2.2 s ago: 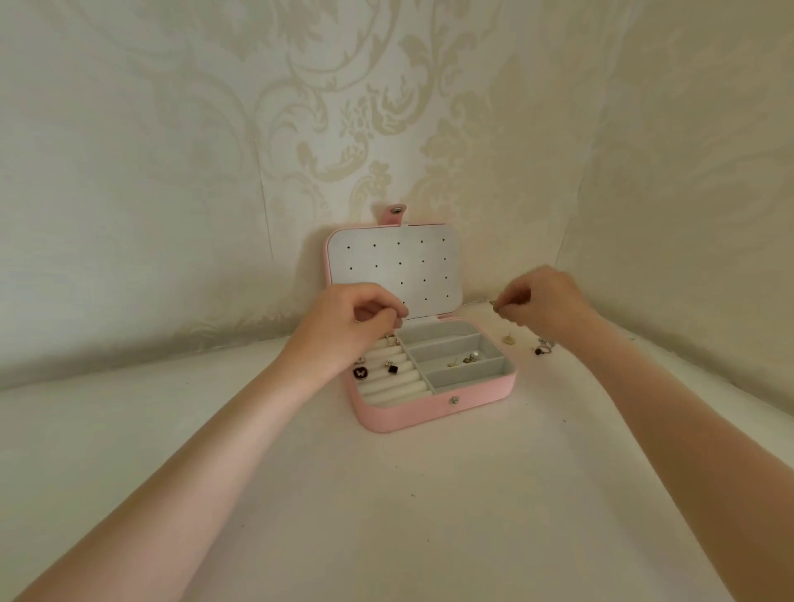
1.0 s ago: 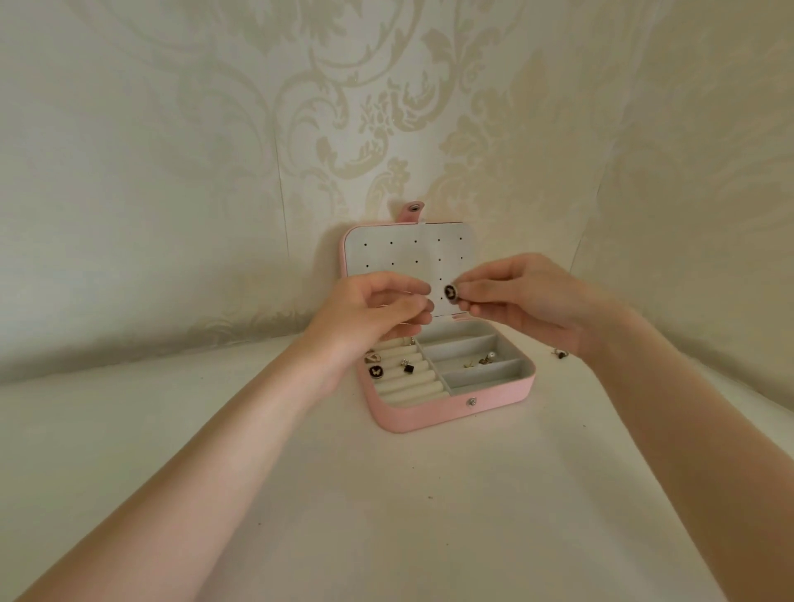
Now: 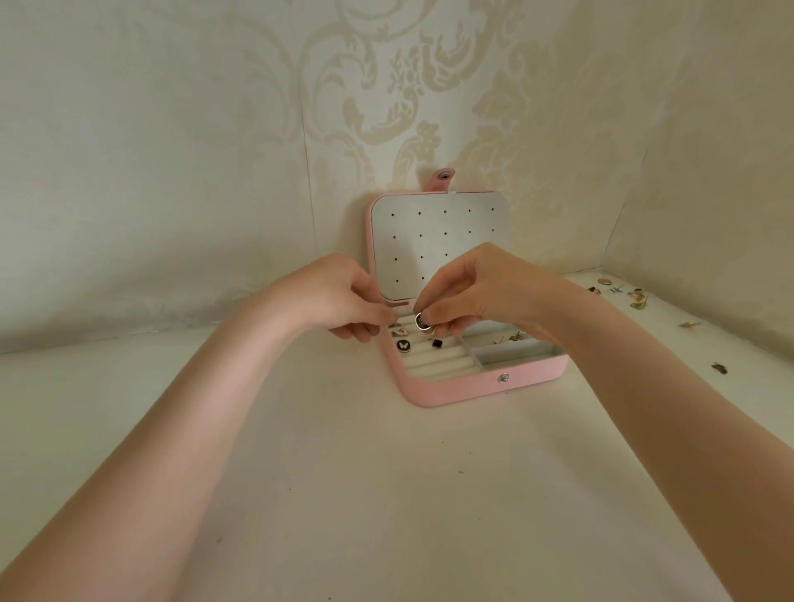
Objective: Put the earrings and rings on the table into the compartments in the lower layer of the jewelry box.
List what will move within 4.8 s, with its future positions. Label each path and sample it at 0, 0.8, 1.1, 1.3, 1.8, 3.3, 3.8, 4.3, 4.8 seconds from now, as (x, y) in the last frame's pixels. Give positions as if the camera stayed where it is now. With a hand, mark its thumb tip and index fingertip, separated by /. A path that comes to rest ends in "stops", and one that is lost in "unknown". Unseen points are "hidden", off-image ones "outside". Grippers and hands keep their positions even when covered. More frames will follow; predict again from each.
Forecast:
round black earring with pale motif: (423, 321) (418, 344) stops
gold pearl earring: hidden hidden hidden hidden hidden (468, 255) (461, 251) (464, 272) (445, 365)
left hand: (400, 316)/(390, 322) (410, 335)/(386, 348) (408, 336)/(386, 348) (408, 334)/(385, 346) (435, 296)/(415, 308) (469, 261)/(469, 262) (462, 254)/(463, 259) (451, 285)/(454, 283) (438, 368)/(436, 364)
right hand: (424, 322)/(416, 316) (411, 340)/(409, 339) (410, 341)/(408, 344) (411, 339)/(412, 340) (448, 284)/(446, 286) (488, 238)/(480, 234) (463, 255)/(459, 250) (466, 274)/(453, 263) (453, 367)/(444, 361)

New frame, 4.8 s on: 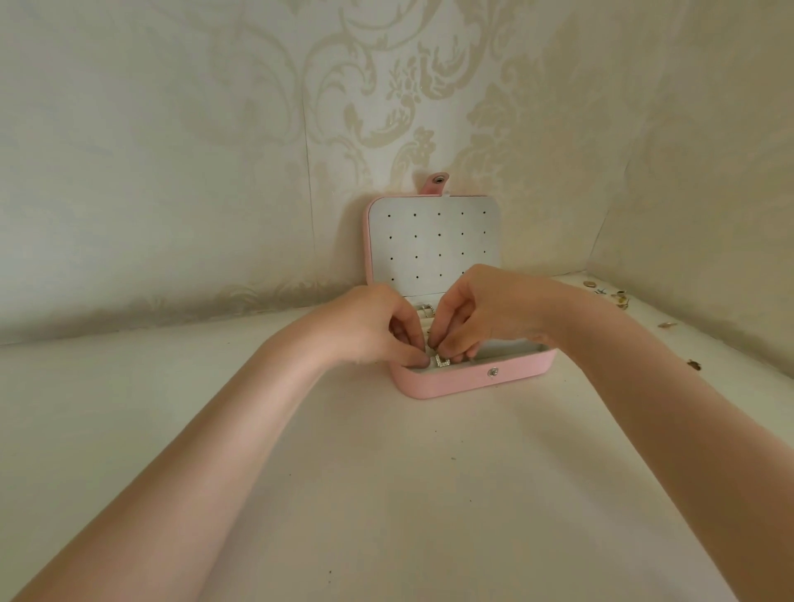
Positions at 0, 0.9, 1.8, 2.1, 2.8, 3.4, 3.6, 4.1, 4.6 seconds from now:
white triangular earring: hidden hidden (521, 255) (492, 271) (413, 314) (408, 325) stops
left hand: (431, 362)/(429, 357) (440, 342)/(436, 339) (494, 266)/(496, 267) (492, 266)/(493, 270) (395, 309)/(383, 313) (400, 324)/(389, 319) (399, 326)/(387, 320) (400, 323)/(388, 319) (420, 333)/(391, 320)
right hand: (445, 361)/(437, 355) (466, 318)/(458, 317) (523, 254)/(520, 237) (488, 268)/(482, 246) (420, 314)/(409, 311) (411, 323)/(402, 323) stops

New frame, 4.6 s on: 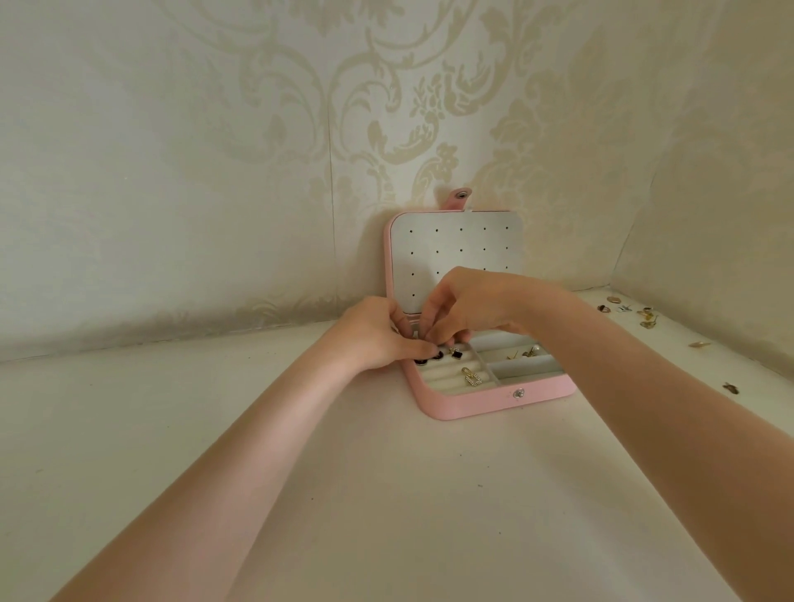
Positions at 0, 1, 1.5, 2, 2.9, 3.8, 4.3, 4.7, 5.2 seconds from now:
ring with dark red stone: hidden hidden hidden (614, 342) (554, 316) (554, 312) (541, 293) (484, 340) (472, 332)
left hand: (442, 351)/(413, 337) (492, 298)/(482, 304) (544, 309)/(546, 312) (570, 320)/(585, 325) (545, 309)/(548, 305) (535, 316)/(554, 307) (540, 298)/(542, 292) (474, 332)/(479, 327) (420, 317)/(429, 316)
right hand: (434, 345)/(425, 343) (528, 267)/(513, 275) (598, 309)/(565, 298) (607, 334)/(598, 334) (559, 323)/(549, 307) (557, 315)/(542, 290) (542, 296)/(533, 289) (480, 344)/(480, 337) (474, 330)/(466, 329)

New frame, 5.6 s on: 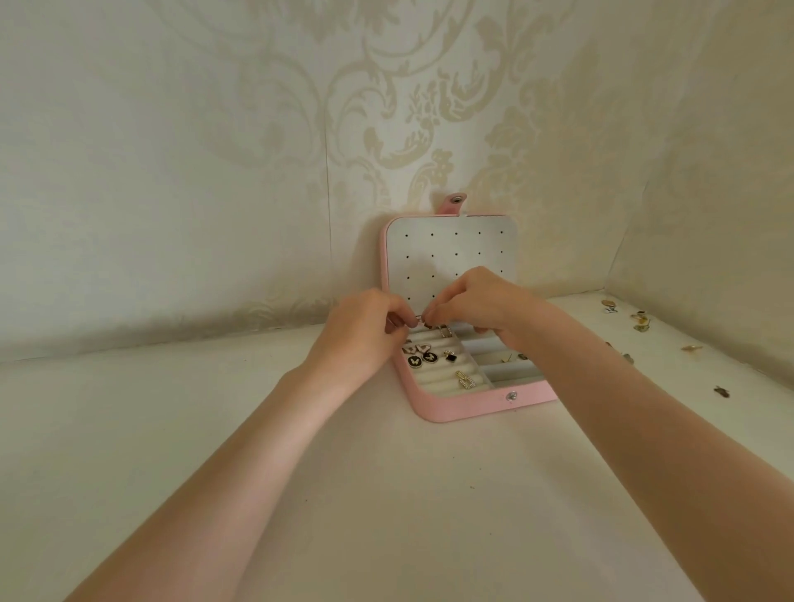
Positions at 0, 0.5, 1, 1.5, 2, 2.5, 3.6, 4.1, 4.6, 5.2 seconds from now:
round grey earring: hidden hidden hidden hidden hidden hidden hidden (593, 353) (570, 296) (551, 307)
ring with black stone: (603, 356) (603, 356) (603, 356) (603, 356) (603, 356) (603, 356) (603, 356) (583, 333) (561, 306) (520, 324)
left hand: (400, 326)/(416, 323) (397, 330)/(421, 328) (396, 329)/(424, 334) (396, 329)/(423, 333) (399, 325)/(428, 324) (399, 324)/(434, 324) (424, 301)/(445, 305) (534, 318)/(557, 328) (559, 297)/(570, 297) (515, 306)/(531, 303)
right hand: (425, 322)/(425, 317) (438, 330)/(430, 330) (429, 326)/(419, 325) (431, 325)/(424, 327) (430, 328)/(426, 326) (436, 326)/(427, 331) (520, 279)/(502, 291) (603, 349)/(583, 348) (568, 290)/(564, 280) (551, 310)/(542, 299)

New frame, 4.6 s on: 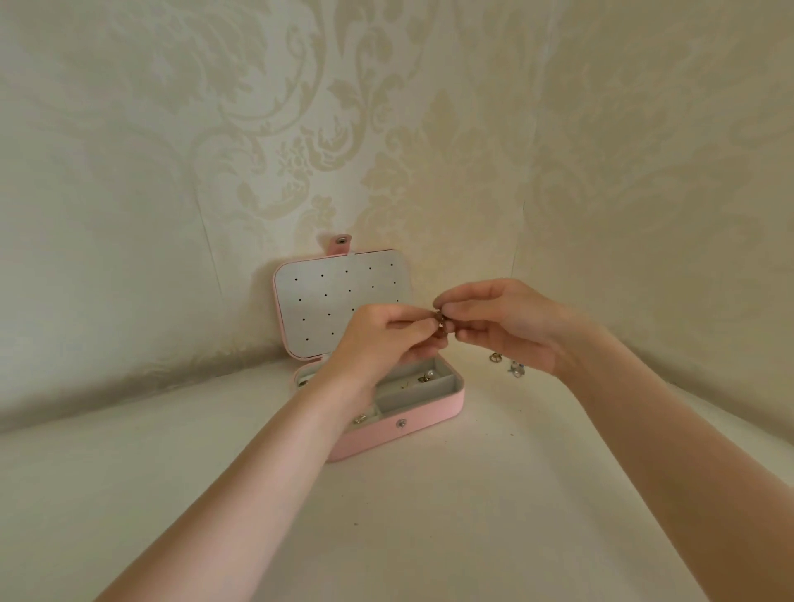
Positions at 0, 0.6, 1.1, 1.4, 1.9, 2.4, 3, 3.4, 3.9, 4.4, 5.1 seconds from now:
round grey earring: (443, 321) (433, 332) (400, 334) (332, 342) (323, 390) (310, 414) stops
ring with black stone: (440, 331) (411, 351) hidden hidden hidden hidden hidden hidden hidden hidden hidden
thin gold ring: (495, 357) (495, 357) (495, 357) (495, 357) (495, 357) (495, 357) (495, 357) (495, 357) (491, 355) (409, 343) hidden
left hand: (435, 323)/(445, 322) (402, 336)/(415, 331) (392, 336)/(402, 337) (331, 344)/(337, 346) (302, 383)/(297, 380) (303, 389)/(298, 387) (304, 390)/(301, 386) (344, 354)/(342, 354) (431, 343)/(438, 349) (411, 348)/(413, 333) (415, 354)/(434, 352)
right hand: (440, 316)/(433, 308) (433, 335)/(424, 327) (400, 338)/(399, 334) (334, 347)/(327, 342) (314, 395)/(311, 393) (303, 418)/(300, 415) (304, 411)/(307, 413) (385, 333)/(382, 342) (500, 349)/(484, 351) (415, 343)/(406, 338) (515, 369)/(509, 370)

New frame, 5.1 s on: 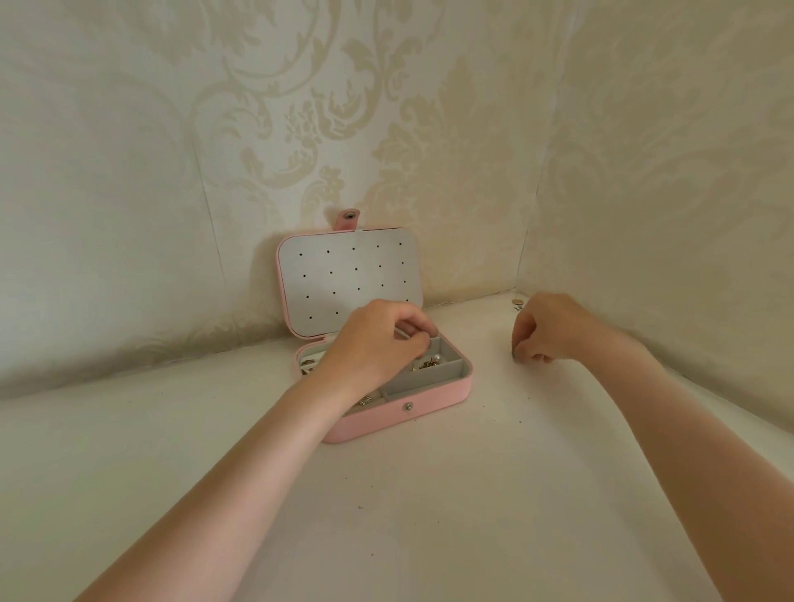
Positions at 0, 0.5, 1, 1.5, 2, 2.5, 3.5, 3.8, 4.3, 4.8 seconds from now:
ring with blue ornament: (517, 356) (435, 306) (446, 300) (444, 303) (425, 332) hidden hidden hidden hidden hidden
ring with blue ornament: hidden (436, 315) (421, 314) (418, 311) hidden hidden hidden hidden hidden hidden
round grey earring: hidden (440, 320) (419, 342) (398, 365) (380, 342) (359, 315) (330, 391) stops
left hand: (423, 336)/(443, 335) (433, 318)/(438, 313) (419, 313)/(430, 304) (416, 308)/(424, 300) (404, 342)/(413, 346) (366, 304)/(368, 307) (327, 385)/(327, 384) (326, 386)/(320, 381) (323, 385)/(317, 379) (325, 384)/(323, 381)
right hand: (522, 356)/(517, 356) (442, 312)/(434, 311) (450, 306)/(444, 306) (451, 307)/(445, 309) (428, 328)/(420, 333) (367, 313)/(362, 305) (329, 385)/(317, 393) (327, 384)/(320, 384) (325, 377)/(323, 378) (331, 388)/(325, 384)

